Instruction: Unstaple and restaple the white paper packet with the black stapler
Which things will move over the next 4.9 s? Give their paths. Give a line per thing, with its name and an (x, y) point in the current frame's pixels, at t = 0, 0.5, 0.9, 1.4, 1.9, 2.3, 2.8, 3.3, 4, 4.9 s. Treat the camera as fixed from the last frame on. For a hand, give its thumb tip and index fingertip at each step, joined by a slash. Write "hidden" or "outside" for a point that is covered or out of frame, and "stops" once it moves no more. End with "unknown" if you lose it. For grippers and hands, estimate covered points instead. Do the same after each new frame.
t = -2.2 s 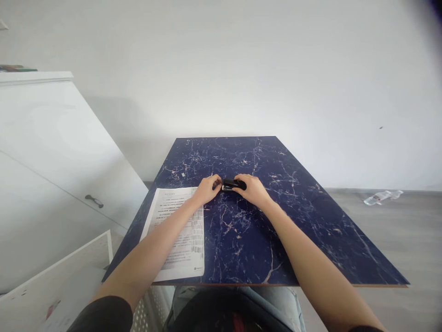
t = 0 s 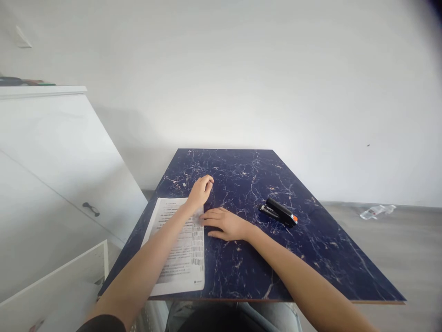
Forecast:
black stapler: (279, 211) (279, 211) (279, 211) (279, 211) (279, 211) (279, 211) (279, 211) (279, 211) (266, 204) (255, 203)
white printed paper packet: (175, 243) (179, 243) (218, 228) (216, 217) (219, 201) (218, 201) (223, 195) (224, 188) stops
left hand: (211, 183)/(215, 184) (192, 196)/(191, 191) (196, 208)/(192, 199) (201, 194)/(199, 192) (201, 183)/(200, 184) (203, 184)/(202, 184) (211, 190)/(211, 187) stops
right hand: (210, 234)/(201, 226) (211, 231)/(205, 228) (230, 211)/(236, 214) (232, 202)/(237, 204) (237, 194)/(238, 194) (236, 198)/(236, 197) (240, 194)/(240, 192) (244, 193)/(245, 191) (262, 208)/(262, 204) (249, 206)/(243, 201)

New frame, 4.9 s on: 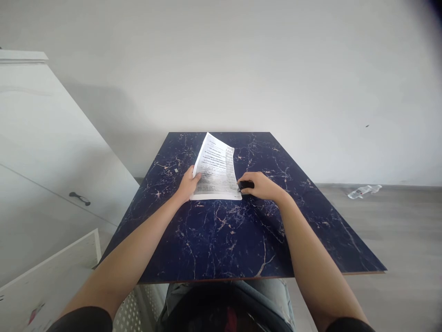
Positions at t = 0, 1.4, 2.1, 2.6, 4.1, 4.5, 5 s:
right hand: (243, 191)/(237, 186) (245, 170)/(245, 175) (243, 167)/(243, 171) (237, 170)/(236, 173) (232, 176)/(228, 166) (232, 176)/(228, 169) (231, 178)/(227, 172)

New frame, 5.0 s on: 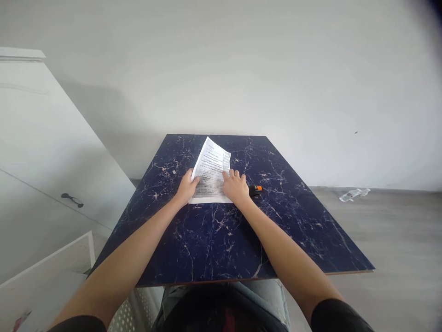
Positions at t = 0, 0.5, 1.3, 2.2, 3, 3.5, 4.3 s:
black stapler: (249, 191) (250, 190) (249, 191) (259, 191) stops
white printed paper packet: (212, 172) (213, 173) (214, 173) (214, 174) (211, 180) (209, 200) (190, 231)
left hand: (200, 177)/(200, 172) (200, 177)/(200, 173) (200, 177)/(201, 173) (200, 177)/(201, 173) (200, 179)/(199, 175) (192, 176)/(190, 168) (196, 188)/(200, 189)
right hand: (229, 180)/(225, 174) (228, 178)/(227, 176) (239, 173)/(235, 175) (250, 171)/(246, 173) (216, 189)/(212, 184) unknown

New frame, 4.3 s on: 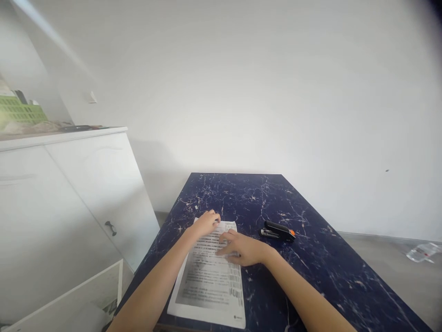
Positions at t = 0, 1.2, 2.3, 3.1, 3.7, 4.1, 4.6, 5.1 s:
black stapler: (278, 232) (278, 232) (273, 230) (260, 228) (241, 222) (247, 225) (240, 215) (242, 216)
white printed paper packet: (210, 269) (193, 270) stops
left hand: (217, 223)/(220, 224) (217, 215)/(218, 216) (194, 207)/(196, 205) (202, 206)/(205, 201) (225, 223)/(228, 222) (229, 224)/(230, 223) (234, 222)/(231, 216) (235, 223)/(233, 218)
right hand: (230, 260)/(218, 256) (210, 266)/(200, 257) (276, 237)/(273, 232) (263, 228)/(260, 227) (239, 226)/(234, 216) (254, 233)/(256, 227) (244, 216)/(248, 215) (253, 209)/(248, 213)

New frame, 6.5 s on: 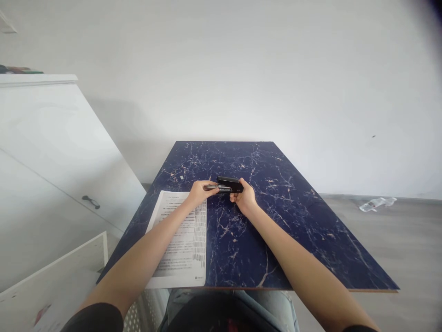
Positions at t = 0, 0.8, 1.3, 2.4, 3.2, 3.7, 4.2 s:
left hand: (220, 190)/(218, 186) (216, 185)/(216, 182) (209, 178)/(213, 180) stops
right hand: (240, 179)/(235, 182) (245, 177)/(242, 180) (244, 178)/(245, 178) (239, 183)/(238, 179) stops

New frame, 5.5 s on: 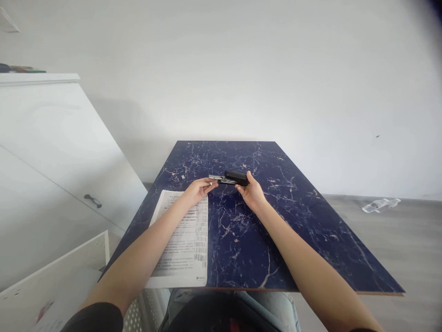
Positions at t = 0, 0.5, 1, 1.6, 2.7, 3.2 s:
right hand: (248, 172)/(243, 176) (248, 171)/(245, 176) (247, 172)/(242, 178) (242, 173)/(234, 179) (228, 189)/(233, 183) (227, 189)/(233, 184)

